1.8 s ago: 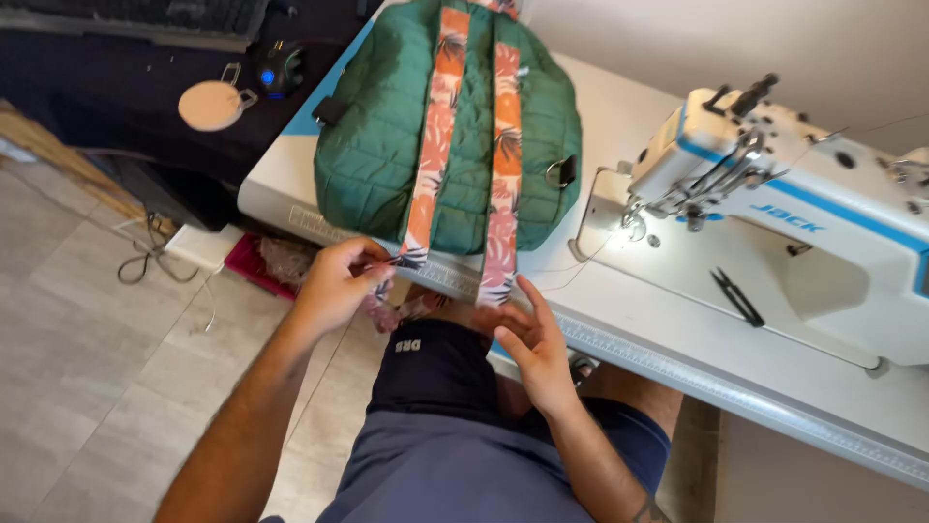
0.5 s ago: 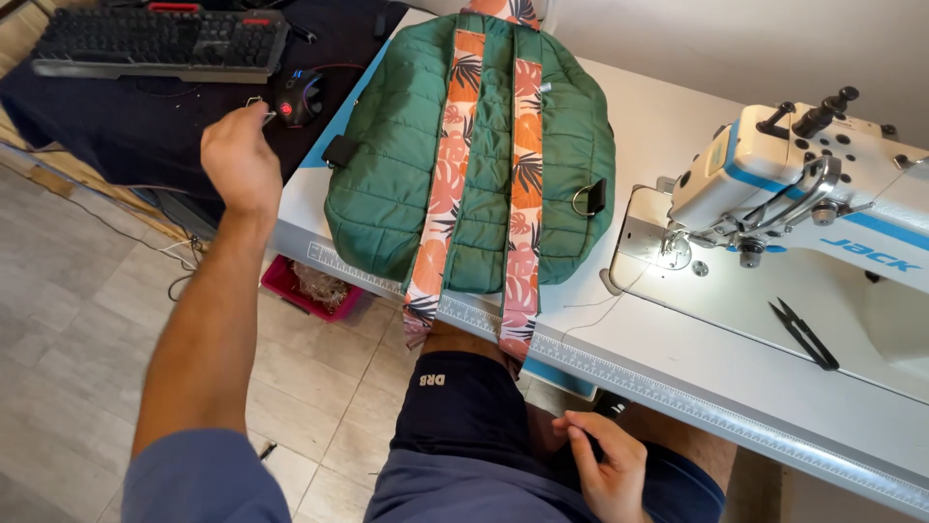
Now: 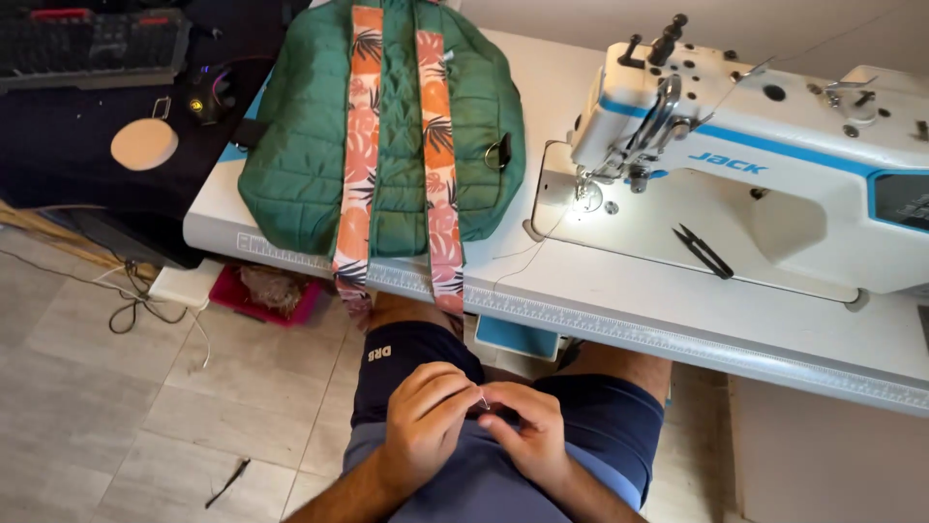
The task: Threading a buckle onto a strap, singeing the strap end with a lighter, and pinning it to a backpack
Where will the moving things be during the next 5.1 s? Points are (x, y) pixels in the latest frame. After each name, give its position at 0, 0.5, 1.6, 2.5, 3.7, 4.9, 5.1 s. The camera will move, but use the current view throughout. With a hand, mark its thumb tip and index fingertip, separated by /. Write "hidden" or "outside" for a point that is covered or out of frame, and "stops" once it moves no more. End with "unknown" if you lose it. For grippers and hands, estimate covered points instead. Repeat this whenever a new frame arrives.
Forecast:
metal slider buckle: (483, 402) (511, 392) (513, 406) (502, 372) (483, 339) (507, 406) (497, 405)
orange and pink leaf-print strap: (446, 269) (446, 269) (453, 305) (446, 296) (447, 285) (447, 266) (449, 270)
left hand: (467, 392)/(477, 389) (486, 382)/(473, 361) (526, 456)/(528, 454) (495, 362)/(488, 373) (493, 346)/(495, 341) (458, 323)/(469, 298) (471, 327)/(482, 302)
right hand: (481, 419)/(479, 396) (519, 386)/(508, 386) (525, 384)/(512, 373) (512, 384)/(498, 385) (525, 363)/(520, 356) (521, 390)/(517, 382) (515, 393)/(511, 382)

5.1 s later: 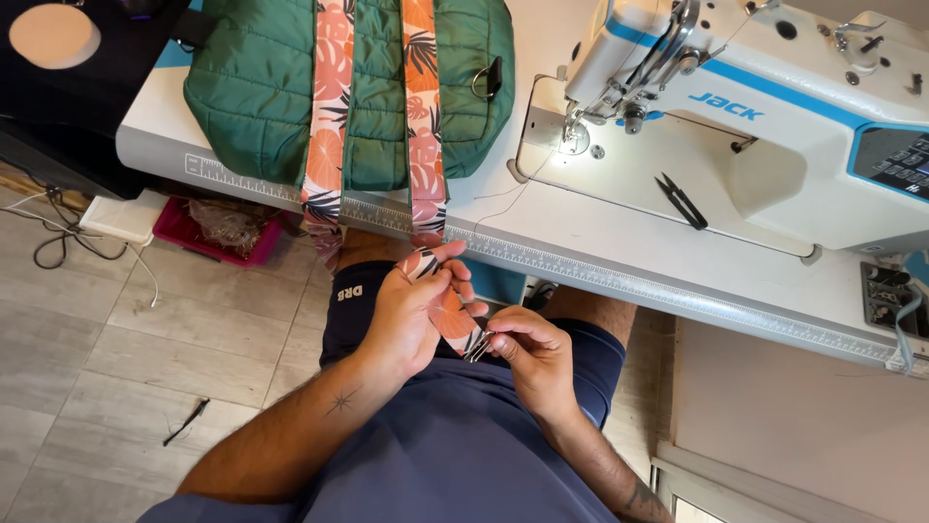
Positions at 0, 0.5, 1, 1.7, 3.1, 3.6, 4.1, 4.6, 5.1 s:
metal slider buckle: (479, 347) (487, 345) (480, 335) hidden (530, 332) (525, 331) (520, 330) (516, 329) (501, 346)
orange and pink leaf-print strap: (427, 211) (426, 217) (425, 215) (426, 233) (430, 235) (430, 231) (446, 208) (446, 201) (432, 218)
left hand: (450, 270)/(462, 245) (466, 284)/(476, 258) (462, 282)/(467, 256) (527, 352)/(537, 332) (523, 328)/(520, 326) (522, 337)/(525, 333) (520, 356)/(537, 339) (524, 348)/(527, 321) (519, 353)/(526, 322)
right hand: (494, 336)/(490, 326) (489, 335)/(495, 322) (484, 341)/(488, 342) (524, 344)/(523, 340) (528, 337)/(525, 336) (525, 333)/(530, 326) (512, 333)/(509, 320) (515, 342)/(510, 326) (496, 342)/(502, 335)

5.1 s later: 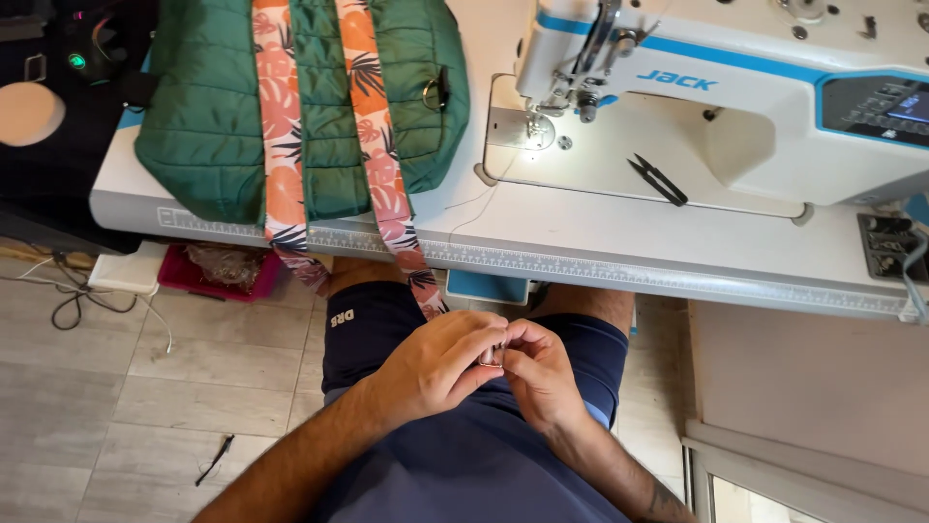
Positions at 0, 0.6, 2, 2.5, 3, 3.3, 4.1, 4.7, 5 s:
metal slider buckle: (492, 356) (499, 345) hidden (429, 320) hidden hidden hidden hidden hidden
metal slider buckle: (35, 67) (35, 67) (35, 67) (35, 67) (35, 67) (42, 66) outside hidden hidden
orange and pink leaf-print strap: (287, 235) (287, 235) (287, 235) (316, 246) (306, 284) (330, 267) (328, 248) (357, 260) (395, 261)
left hand: (505, 363)/(508, 332) (507, 359)/(509, 318) (470, 320)/(477, 304) (332, 273)/(323, 261) (278, 266)/(279, 253) (63, 92)/(43, 72) outside (409, 342)/(413, 367) (441, 341)/(444, 356)
right hand: (491, 351)/(496, 343) (502, 343)/(494, 338) (480, 315)/(477, 306) (405, 329)/(399, 309) (384, 387)/(373, 389) (408, 410)/(393, 402) (400, 384)/(391, 386) (439, 329)/(432, 326) (446, 321)/(429, 326)

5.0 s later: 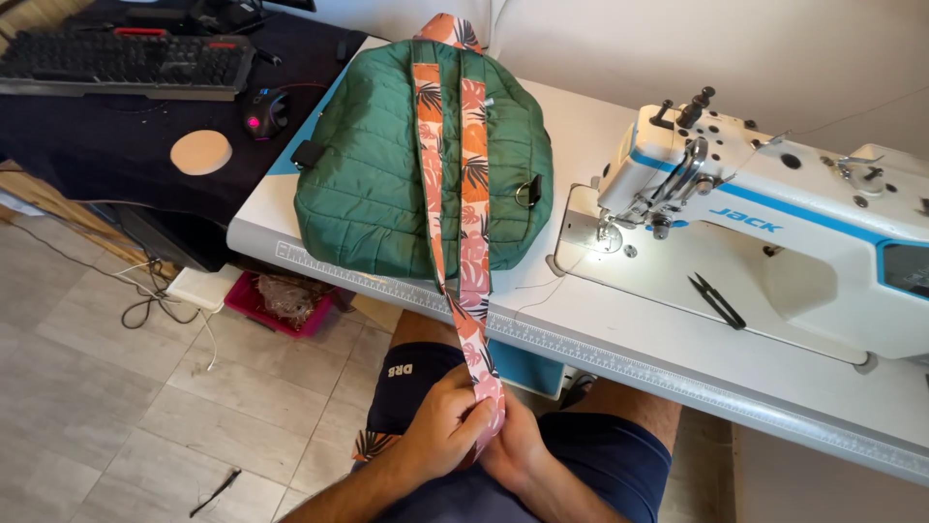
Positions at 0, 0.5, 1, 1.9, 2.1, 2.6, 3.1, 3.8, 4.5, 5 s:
metal slider buckle: hidden hidden hidden (530, 403) (528, 408) (531, 413) (524, 384) (528, 382) (559, 426) (544, 431)
orange and pink leaf-print strap: (464, 320) (442, 311) (454, 305) (444, 303) (445, 301) stops
left hand: (495, 401)/(491, 417) (448, 376)/(462, 381) (484, 490)/(496, 492) (530, 407)/(525, 399) (527, 408)/(525, 401) (520, 422)/(523, 403) (512, 390)/(513, 373) (516, 393)/(512, 380) (481, 368)/(467, 315) (497, 380)/(514, 381)
right hand: (489, 388)/(472, 390) (446, 458)/(457, 459) (474, 415)/(472, 423) (561, 401)/(534, 374) (532, 415)/(529, 401) (534, 419)/(542, 408) (529, 406)/(530, 395) (548, 396)/(546, 368) (554, 421)/(548, 431) (546, 431)/(539, 442)

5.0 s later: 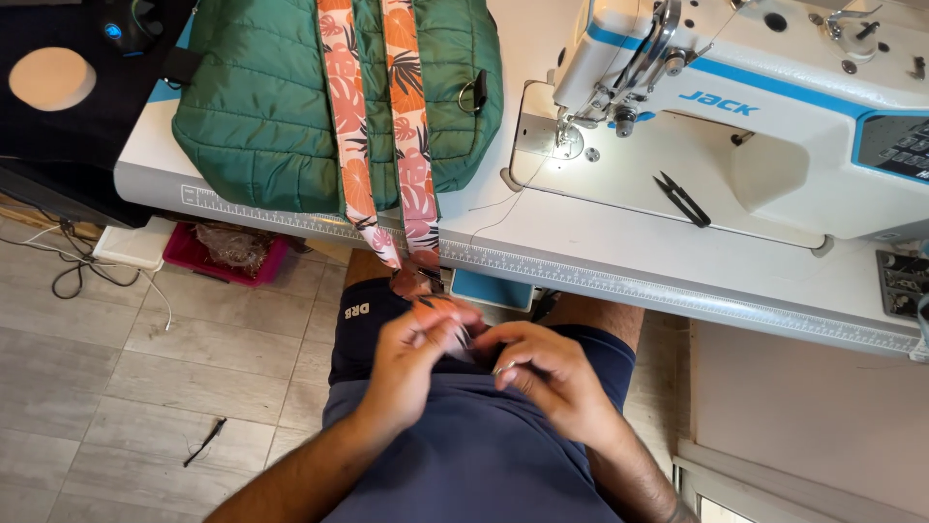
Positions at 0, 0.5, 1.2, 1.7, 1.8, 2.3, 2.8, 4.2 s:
metal slider buckle: (502, 370) (484, 354) (486, 342) (483, 341) (478, 336) (499, 359) (635, 502) hidden
orange and pink leaf-print strap: (376, 237) (382, 236) (380, 242) (379, 242) (381, 242) (385, 249) (440, 281) (380, 274)
left hand: (452, 320)/(472, 317) (453, 308)/(469, 300) (474, 303)/(467, 303) (480, 312)/(472, 310) (474, 309)/(466, 306) (490, 393)/(471, 364) (425, 300)/(435, 243) (565, 402)/(577, 381)
right hand: (506, 368)/(500, 378) (486, 362)/(489, 361) (487, 347)/(484, 337) (486, 343)/(499, 339) (483, 351)/(491, 343) (500, 370)/(507, 364) (648, 506)/(651, 501) (552, 414)/(557, 402)

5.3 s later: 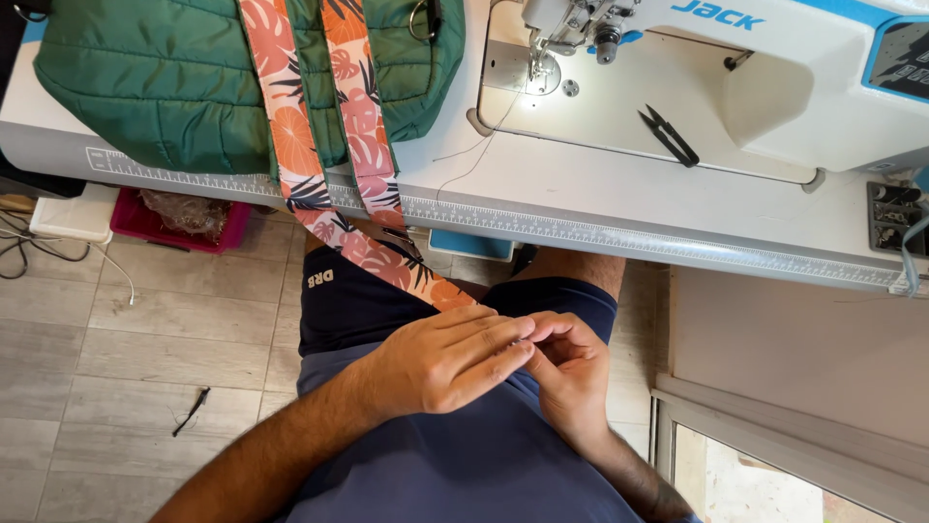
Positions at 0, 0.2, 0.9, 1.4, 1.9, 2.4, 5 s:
metal slider buckle: hidden hidden hidden hidden (490, 342) (539, 340) hidden
orange and pink leaf-print strap: (334, 232) (330, 246) (303, 256) (297, 265) (302, 262) (315, 230) outside
left hand: (514, 352)/(530, 344) (517, 356)/(525, 347) (478, 336)/(499, 330) (481, 352)/(499, 369) (482, 365)/(487, 351) (299, 295)/(347, 280) unknown
right hand: (520, 342)/(533, 338) (515, 336)/(522, 319) (495, 340)/(490, 328) (476, 362)/(481, 370) (490, 344)/(498, 350) (538, 336)/(544, 341) unknown

